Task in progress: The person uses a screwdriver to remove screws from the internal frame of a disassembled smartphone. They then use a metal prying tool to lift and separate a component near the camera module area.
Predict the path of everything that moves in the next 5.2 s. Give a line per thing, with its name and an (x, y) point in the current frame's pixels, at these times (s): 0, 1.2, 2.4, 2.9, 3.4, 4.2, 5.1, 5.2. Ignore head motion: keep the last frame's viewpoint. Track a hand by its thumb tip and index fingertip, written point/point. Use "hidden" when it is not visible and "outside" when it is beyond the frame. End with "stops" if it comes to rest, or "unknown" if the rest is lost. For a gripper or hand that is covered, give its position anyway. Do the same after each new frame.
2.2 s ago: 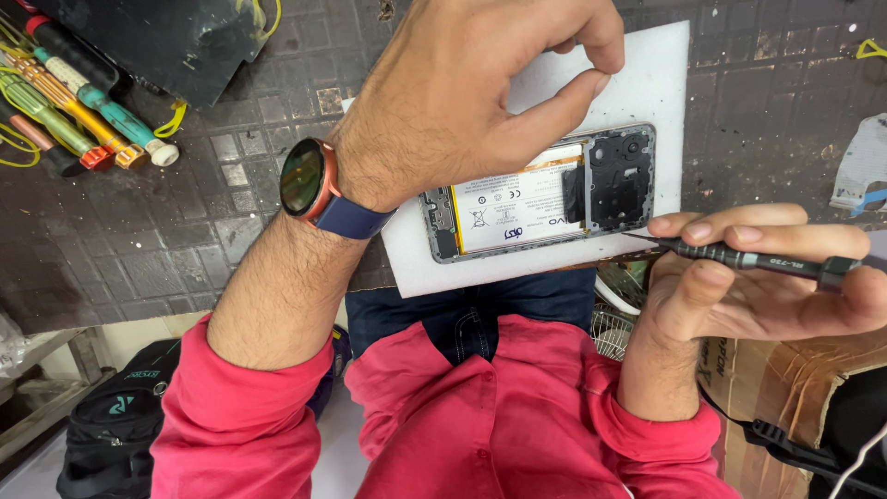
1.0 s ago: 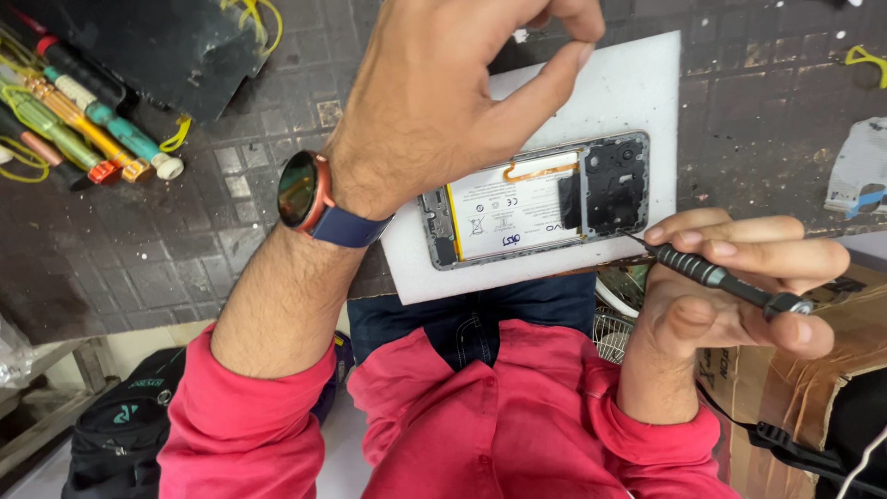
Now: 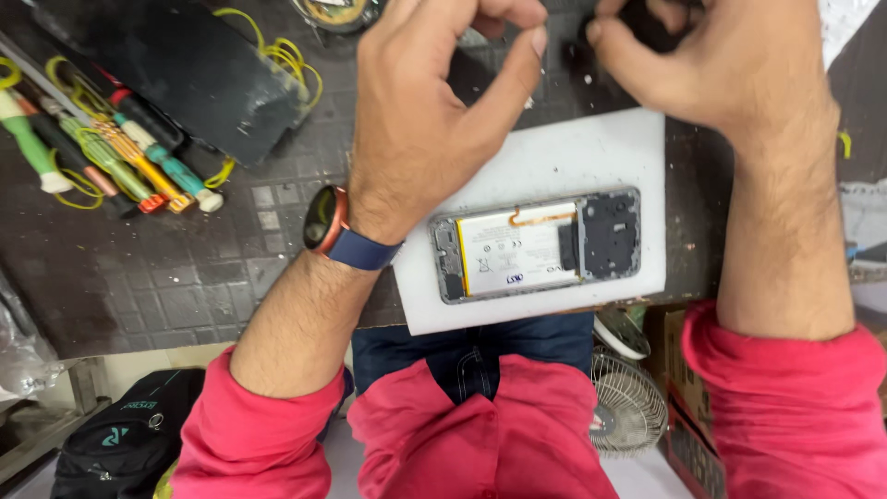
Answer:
dark grey precision screwdriver: hidden (659, 6) (611, 27) (672, 29) (646, 45) (671, 50) (748, 51) (758, 51)
left hand: (530, 41)/(520, 22) (535, 42)/(527, 27) (532, 51)/(530, 39) (537, 80)/(539, 56) (550, 106)/(542, 61) (565, 106)/(550, 96) (521, 60)/(515, 46) (524, 63)/(519, 45)

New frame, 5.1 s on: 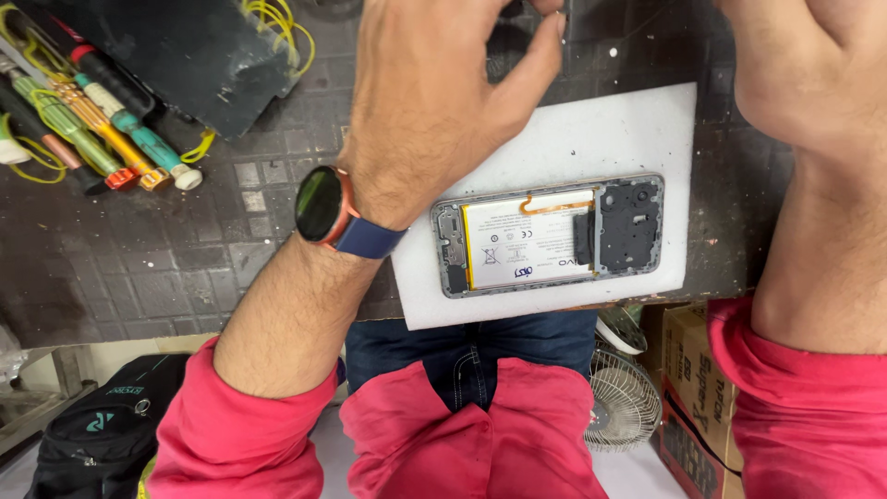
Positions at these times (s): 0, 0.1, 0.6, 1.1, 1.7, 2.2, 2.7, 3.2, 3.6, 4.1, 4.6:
dark grey precision screwdriver: (805, 27) (816, 28) (873, 30) (819, 205) (791, 210) (768, 217) (763, 213) (781, 203) (789, 213) (782, 218) (748, 232)
left hand: (548, 28)/(543, 10) (551, 31)/(547, 9) (544, 41)/(541, 19) (541, 45)/(540, 23) (546, 40)/(549, 18) (555, 42)/(551, 26) (553, 41)/(552, 26) unknown
right hand: outside/(727, 0) outside outside/(879, 38) (753, 196)/(787, 179) (732, 192)/(882, 185) (722, 225)/(843, 207) (701, 216)/(817, 219) (726, 209)/(843, 197) (747, 205)/(792, 185) (737, 209)/(868, 193) (698, 235)/(810, 237)

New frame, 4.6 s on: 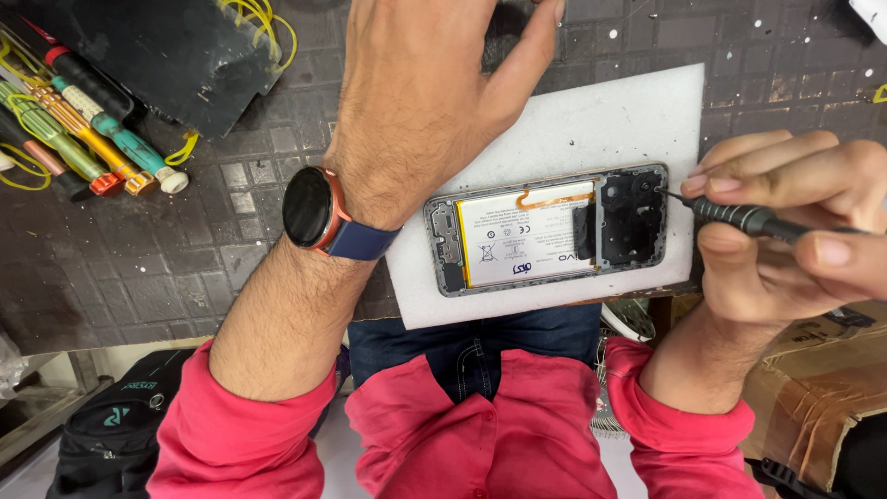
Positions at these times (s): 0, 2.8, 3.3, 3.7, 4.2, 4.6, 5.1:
dark grey precision screwdriver: (755, 220) (714, 176) (721, 179) (798, 166) (813, 156) (812, 155) (836, 149)
left hand: (550, 15)/outside (545, 22)/(526, 12) (559, 6)/outside unknown
right hand: (701, 223)/(823, 226) (676, 190)/(765, 150) (642, 221)/(781, 163) (711, 188)/(789, 142) (728, 177)/(798, 136) (739, 174)/(799, 131) (798, 164)/(815, 117)

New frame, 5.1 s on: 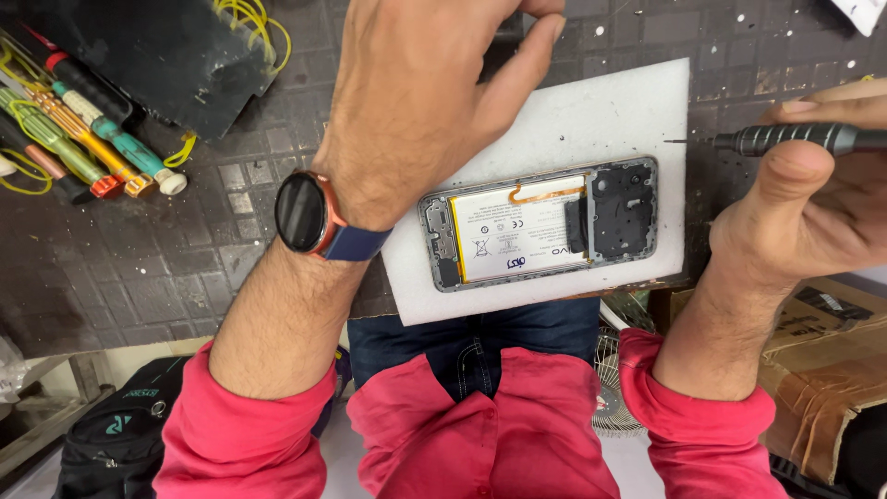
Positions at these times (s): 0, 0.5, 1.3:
dark grey precision screwdriver: (825, 137) (869, 109) (840, 145)
left hand: (539, 35)/(537, 14) (546, 58)/(561, 36) (182, 6)/outside
right hand: (788, 153)/(804, 107) outside/(857, 94) outside/(837, 133)

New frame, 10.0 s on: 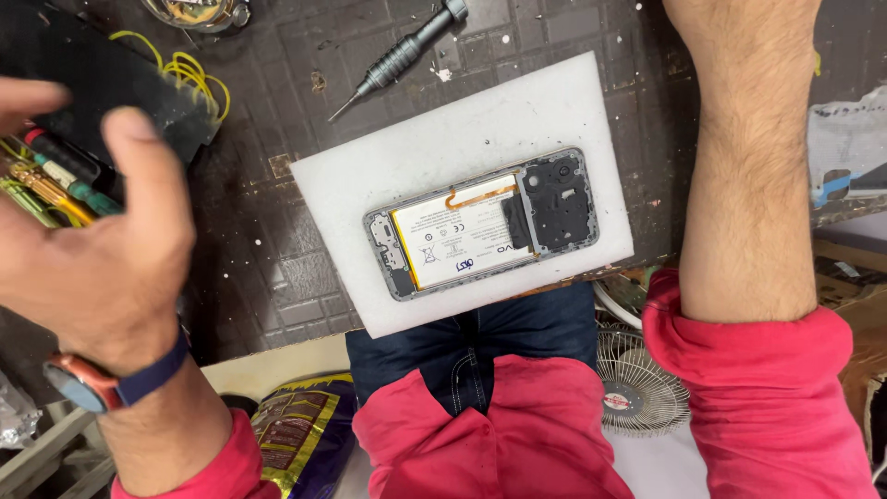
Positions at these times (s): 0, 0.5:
left hand: (124, 150)/(68, 114) (231, 85)/(143, 6)

